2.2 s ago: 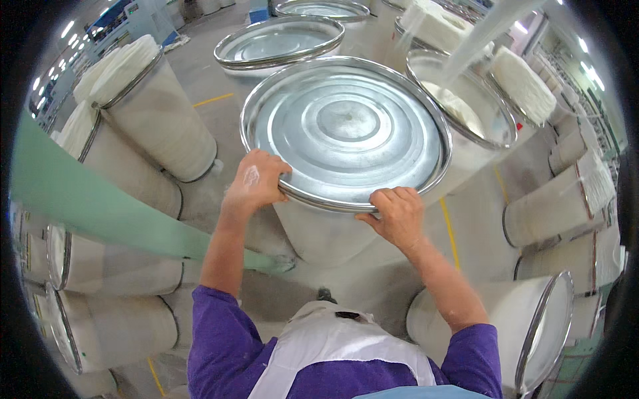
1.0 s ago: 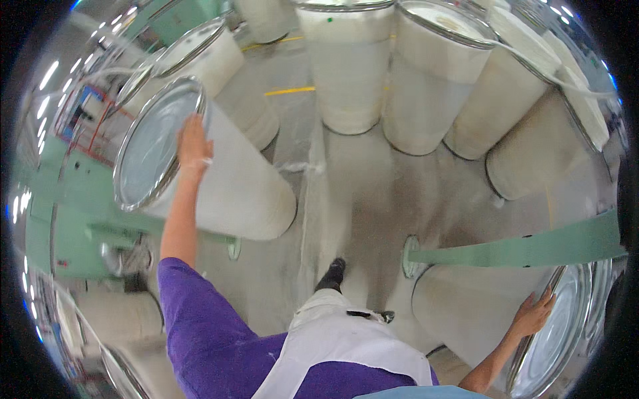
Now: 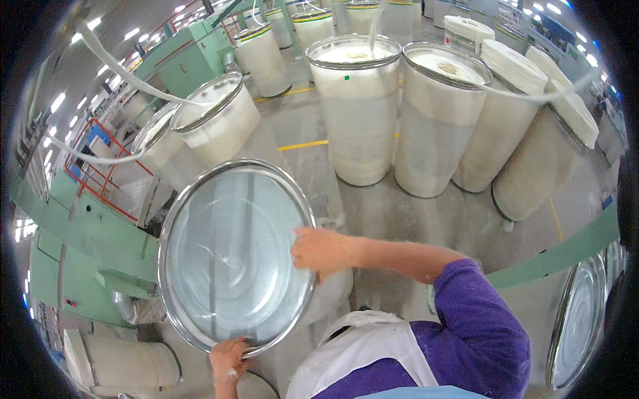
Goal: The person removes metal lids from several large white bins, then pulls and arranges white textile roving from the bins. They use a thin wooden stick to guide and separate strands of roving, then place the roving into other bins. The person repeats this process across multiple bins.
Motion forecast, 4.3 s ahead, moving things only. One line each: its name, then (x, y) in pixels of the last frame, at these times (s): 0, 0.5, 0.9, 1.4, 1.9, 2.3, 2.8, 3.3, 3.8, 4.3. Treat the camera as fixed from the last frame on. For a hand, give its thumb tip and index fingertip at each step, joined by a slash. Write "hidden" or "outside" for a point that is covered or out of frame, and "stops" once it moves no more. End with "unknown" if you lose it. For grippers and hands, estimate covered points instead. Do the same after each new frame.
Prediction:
empty white bin with metal top: (250, 257) (295, 227) (302, 214) (359, 184) (455, 154) (522, 184) (564, 208) (583, 220) (596, 224) (603, 224)
empty white bin with metal top: (601, 257) (601, 257) (601, 257) (601, 257) (601, 257) (601, 257) (601, 257) (592, 280) (595, 276) (596, 275)
left hand: (248, 354)/(246, 345) (213, 308)/(212, 302) (243, 305)/(241, 303) (286, 266)/(288, 259) (390, 160)/(395, 155) (494, 161)/(501, 154) (564, 184)/(568, 177) (592, 205)/(595, 198) (609, 216)/(610, 213) (614, 214)/(615, 213)
right hand: (320, 280)/(301, 266) (340, 315)/(341, 302) (352, 265)/(349, 246) (408, 260)/(411, 244) (478, 206)/(486, 207) (547, 179)/(544, 189) (588, 186)/(589, 192) (606, 273)/(611, 273) (605, 266)/(605, 270) (606, 263)/(611, 267)

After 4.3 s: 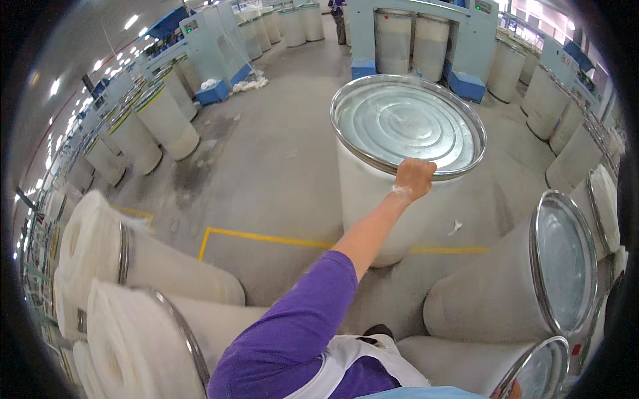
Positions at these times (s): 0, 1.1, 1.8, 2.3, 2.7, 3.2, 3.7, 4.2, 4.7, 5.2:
empty white bin with metal top: (401, 160) (381, 89) hidden hidden hidden hidden hidden hidden hidden hidden
left hand: (426, 180)/(426, 177) (261, 233)/(260, 239) (247, 184)/(248, 189) (195, 192)/(197, 197) (170, 187)/(172, 190) (138, 208)/(140, 210) (117, 204)/(118, 205) (104, 218)/(104, 218) (94, 210)/(95, 212) (82, 200)/(83, 202)
right hand: (497, 387)/(519, 374) (414, 70)/(419, 67) (222, 127)/(219, 129) (220, 132)/(222, 133) (172, 146)/(174, 147) (153, 160)/(155, 162) (131, 172)/(131, 173) (112, 180)/(114, 180) (109, 177)/(111, 177) (83, 184)/(84, 185)

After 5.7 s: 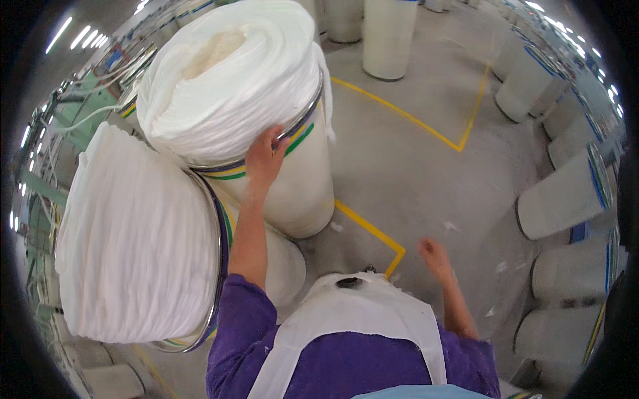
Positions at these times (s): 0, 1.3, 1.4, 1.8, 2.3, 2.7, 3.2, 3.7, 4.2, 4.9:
striped white bin full of roving: (275, 160) (277, 99) stops
coiled pile of white roving: (230, 80) (230, 41) (232, 38) (230, 38) (220, 47) (224, 63) (226, 44) (238, 14) (229, 25) (234, 14)
left hand: (288, 140)/(281, 129) (216, 85)/(209, 84) (216, 80)/(208, 79) (201, 71)/(191, 70) (188, 68)/(183, 70) (209, 114)/(190, 99) (197, 70)/(166, 45) (187, 5)/outside (211, 45)/(191, 4) (189, 2)/outside
right hand: (419, 249)/(421, 242) (277, 78)/(279, 76) (288, 75)/(287, 74) (306, 67)/(300, 64) (252, 108)/(234, 84) (268, 111)/(245, 95) (271, 112)/(249, 96) (283, 83)/(268, 75) (249, 40)/(242, 36) (277, 77)/(270, 73)

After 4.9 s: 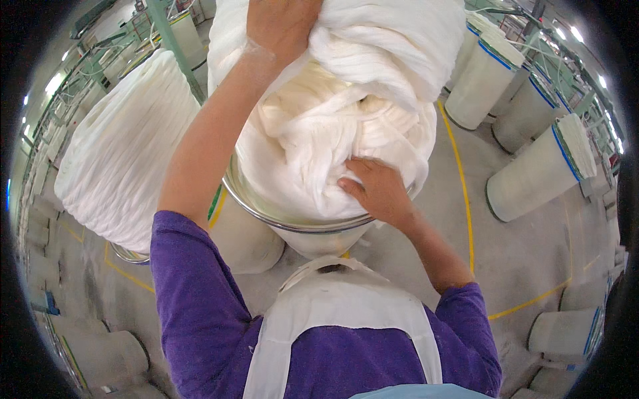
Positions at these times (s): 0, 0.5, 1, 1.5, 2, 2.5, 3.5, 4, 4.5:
striped white bin full of roving: (321, 204) (321, 204) (321, 204) (321, 204) (321, 204) (321, 204) (321, 204) (321, 204) (325, 163)
coiled pile of white roving: (344, 75) (337, 67) (337, 61) (331, 65) (331, 55) (330, 54) (328, 52) (344, 76) (324, 96)
left hand: (312, 4)/outside (313, 39)/outside (304, 21)/outside outside outside outside outside (317, 62)/(357, 43) (299, 223)/(294, 216)
right hand: (344, 179)/(350, 162) (361, 93)/(359, 75) (344, 106)/(353, 91) (270, 153)/(275, 135) (321, 93)/(325, 91) (271, 134)/(272, 126) (301, 103)/(299, 89) (243, 168)/(247, 137) (400, 173)/(402, 174)

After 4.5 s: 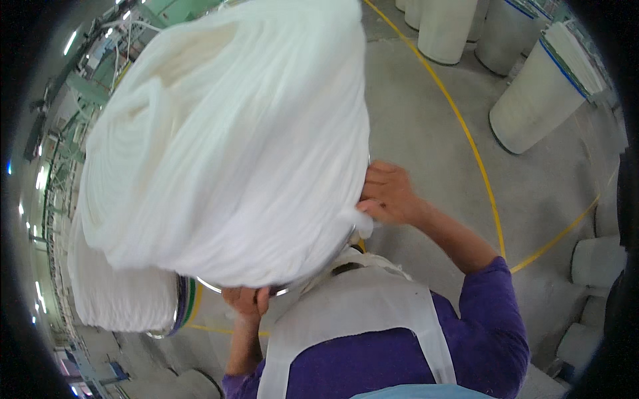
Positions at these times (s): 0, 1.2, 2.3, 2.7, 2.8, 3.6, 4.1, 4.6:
striped white bin full of roving: (270, 214) (215, 98) (210, 70) (205, 56) (203, 54) (198, 47) (204, 68) (199, 42)
coiled pile of white roving: (230, 145) (178, 52) (185, 33) (183, 25) (183, 24) (179, 25) (181, 26) (182, 13)
left hand: (265, 288)/(259, 280) (176, 110)/(179, 118) (172, 73)/(172, 74) (175, 55)/(175, 54) (174, 51)/(174, 49) (170, 47)/(171, 45) (159, 61)/(159, 61) (150, 52)/(148, 52)
right hand: (354, 205)/(361, 199) (211, 62)/(220, 66) (202, 45)/(206, 44) (206, 31)/(209, 30) (206, 27)/(211, 28) (188, 27)/(192, 32) (184, 27)/(186, 28) (187, 20)/(195, 15)

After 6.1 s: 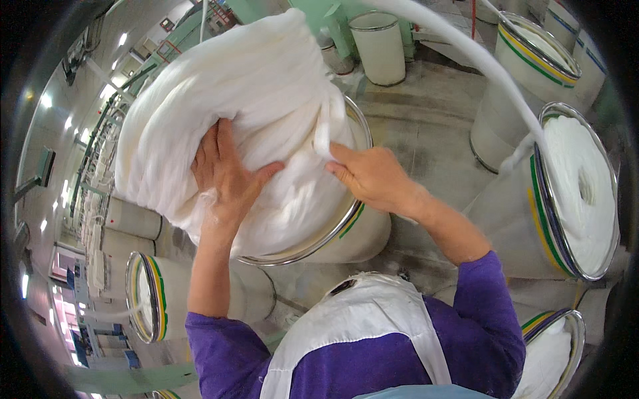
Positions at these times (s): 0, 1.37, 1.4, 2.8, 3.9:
coiled pile of white roving: (240, 135) (224, 191) (227, 184) (233, 168) (233, 204)
left hand: (270, 161)/(225, 118) (244, 234)/(240, 220) (249, 220)/(247, 203) (241, 129)/(236, 111) (213, 267)/(230, 261)
right hand: (326, 168)/(331, 156) (305, 190)/(326, 170) (306, 189)/(329, 170) (323, 211)/(339, 201) (303, 270)/(301, 265)

